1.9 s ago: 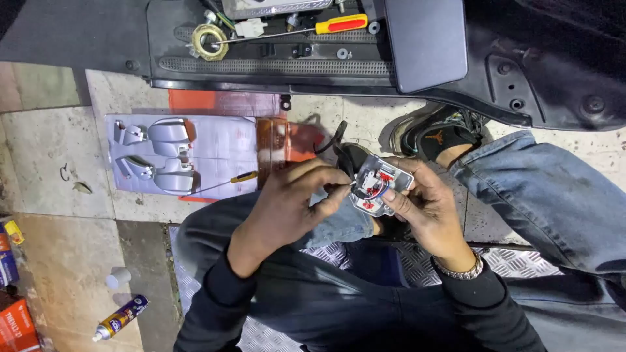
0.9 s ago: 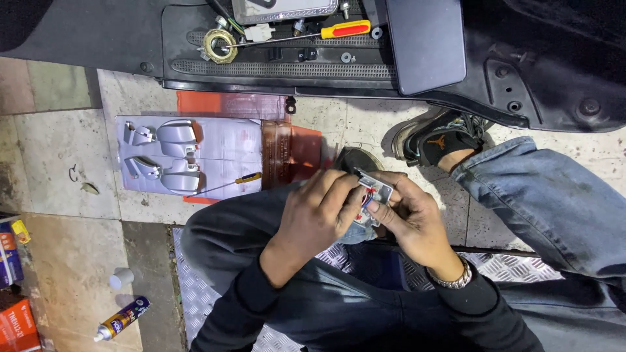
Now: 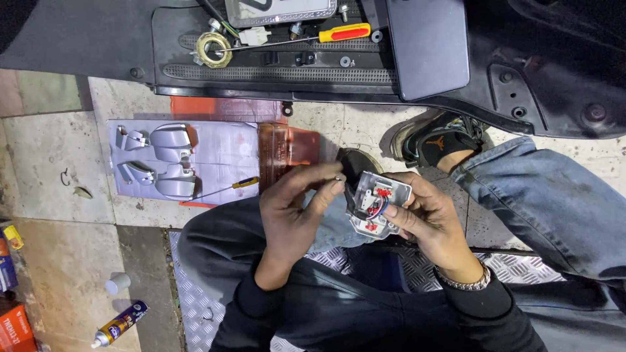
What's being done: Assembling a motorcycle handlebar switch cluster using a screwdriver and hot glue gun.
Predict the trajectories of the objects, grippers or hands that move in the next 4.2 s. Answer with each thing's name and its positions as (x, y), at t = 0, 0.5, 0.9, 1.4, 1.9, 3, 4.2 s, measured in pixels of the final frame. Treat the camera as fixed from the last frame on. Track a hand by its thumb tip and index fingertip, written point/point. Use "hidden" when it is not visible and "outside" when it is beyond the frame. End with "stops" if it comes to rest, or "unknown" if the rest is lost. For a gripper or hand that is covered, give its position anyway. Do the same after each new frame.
silver handlebar switch housing with wires: (378, 204) (379, 208) (376, 209) (372, 220) (369, 219) (372, 222) (370, 216)
left hand: (342, 183)/(337, 170) (362, 197)/(367, 192) (360, 200)/(361, 195) (361, 215)/(355, 207) (354, 217)/(352, 207) (360, 222)/(350, 212) (349, 212)/(351, 203)
right hand: (386, 209)/(379, 184) (383, 212)/(379, 184) (386, 215)/(381, 186) (379, 226)/(375, 197) stops

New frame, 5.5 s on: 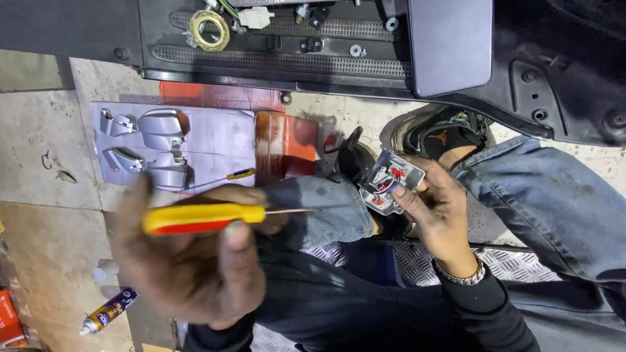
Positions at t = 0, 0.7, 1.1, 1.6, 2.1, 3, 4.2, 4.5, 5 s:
long screwdriver with yellow and red handle: (240, 214) (289, 211) (326, 242) (368, 282) (328, 246) (299, 235) (304, 238) (297, 243) (312, 249)
left hand: (228, 222)/(122, 193) (284, 228)/(223, 202) (279, 248)/(306, 235) (378, 342)/(371, 282) (331, 280)/(309, 248) (294, 250)/(296, 242) (299, 252)/(303, 242) (305, 261)/(287, 236) (301, 269)/(309, 246)

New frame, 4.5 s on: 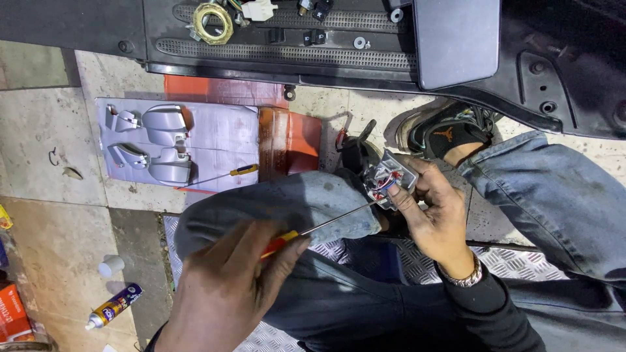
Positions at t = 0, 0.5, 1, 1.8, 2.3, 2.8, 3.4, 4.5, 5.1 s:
silver handlebar switch housing with wires: (390, 180) (394, 178) (395, 177) (388, 185) (396, 164) (344, 135) hidden hidden (332, 141)
long screwdriver with yellow and red handle: (298, 235) (313, 241) (308, 238) (311, 260) (311, 218) (263, 183) (237, 161) (249, 170) (241, 153)
left hand: (305, 252)/(287, 228) (302, 261)/(309, 237) (304, 256)/(306, 235) (305, 280)/(309, 263) (303, 231)/(318, 219) (252, 191)/(270, 196) (234, 170)/(239, 158) (238, 170)/(250, 179) (243, 156)/(236, 150)
right hand: (391, 189)/(401, 161) (396, 187)/(405, 159) (395, 188)/(406, 159) (390, 195)/(400, 169) (397, 179)/(408, 156) (346, 147)/(358, 126) (358, 156)/(359, 137) (348, 150)/(352, 145) (343, 142)/(343, 123)

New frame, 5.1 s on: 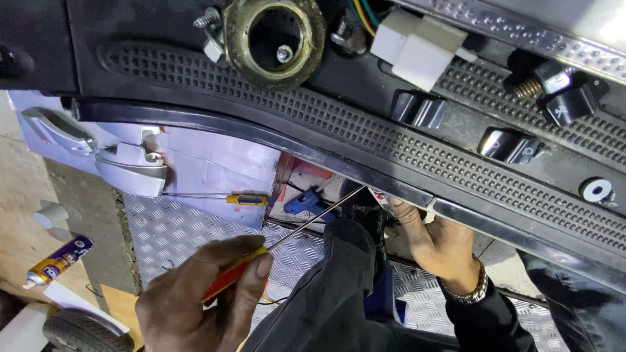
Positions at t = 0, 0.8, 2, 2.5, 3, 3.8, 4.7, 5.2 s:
silver handlebar switch housing with wires: (381, 198) hidden hidden hidden (404, 186) (402, 178) (405, 189) (416, 190)
long screwdriver with yellow and red handle: (264, 251) (278, 241) (296, 239) (300, 249) (305, 249) (314, 250) (317, 269) (318, 266)
left hand: (267, 260)/(255, 241) (273, 248)/(266, 246) (289, 254)/(284, 243) (306, 269)/(317, 243) (295, 260)/(315, 255) (275, 272)/(310, 241) (307, 281)/(329, 275) (310, 277)/(332, 261)
right hand: (397, 203)/(406, 178) (401, 205)/(412, 176) (413, 206)/(423, 178) (411, 204)/(418, 183) (408, 198)/(409, 171) (410, 202)/(416, 162) (408, 206)/(428, 173) (417, 207)/(432, 174)

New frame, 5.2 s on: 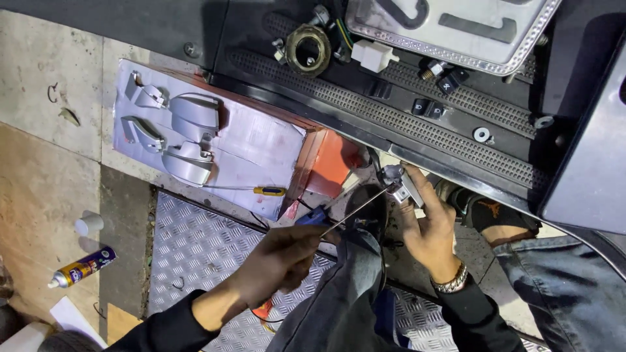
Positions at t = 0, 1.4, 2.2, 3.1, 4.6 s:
long screwdriver with yellow and red handle: (323, 235) (323, 229) (331, 236) (316, 247) (315, 245)
left hand: (315, 241)/(334, 234) (300, 248)/(326, 220) (313, 254)/(333, 228) (310, 253)/(334, 238) (308, 252)/(329, 246)

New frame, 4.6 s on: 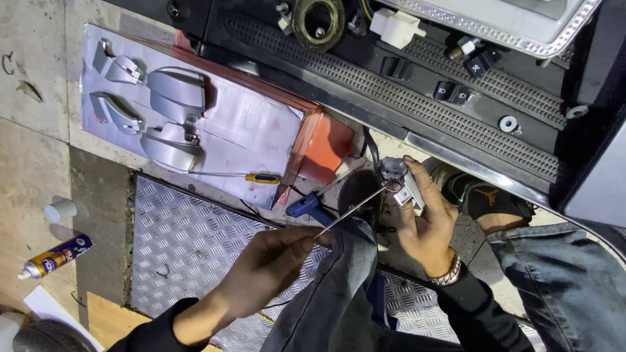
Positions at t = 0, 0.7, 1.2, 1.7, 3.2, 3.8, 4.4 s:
silver handlebar switch housing with wires: (401, 181) (405, 181) (401, 184) (397, 182) (394, 178) (389, 177) (417, 221)
long screwdriver with yellow and red handle: (316, 238) (320, 239) (321, 236) (319, 228) (321, 220) (306, 215) (267, 262)
left hand: (308, 245)/(330, 238) (308, 250)/(331, 238) (299, 246)/(326, 239) (293, 245)/(314, 218) (299, 242)/(320, 209) (310, 229)/(324, 230) (261, 280)/(275, 265)
right hand: (403, 199)/(415, 164) (411, 201)/(421, 167) (404, 200)/(418, 166) (400, 196)/(410, 164) (405, 200)/(408, 161) (391, 194)/(403, 160) (417, 237)/(406, 199)

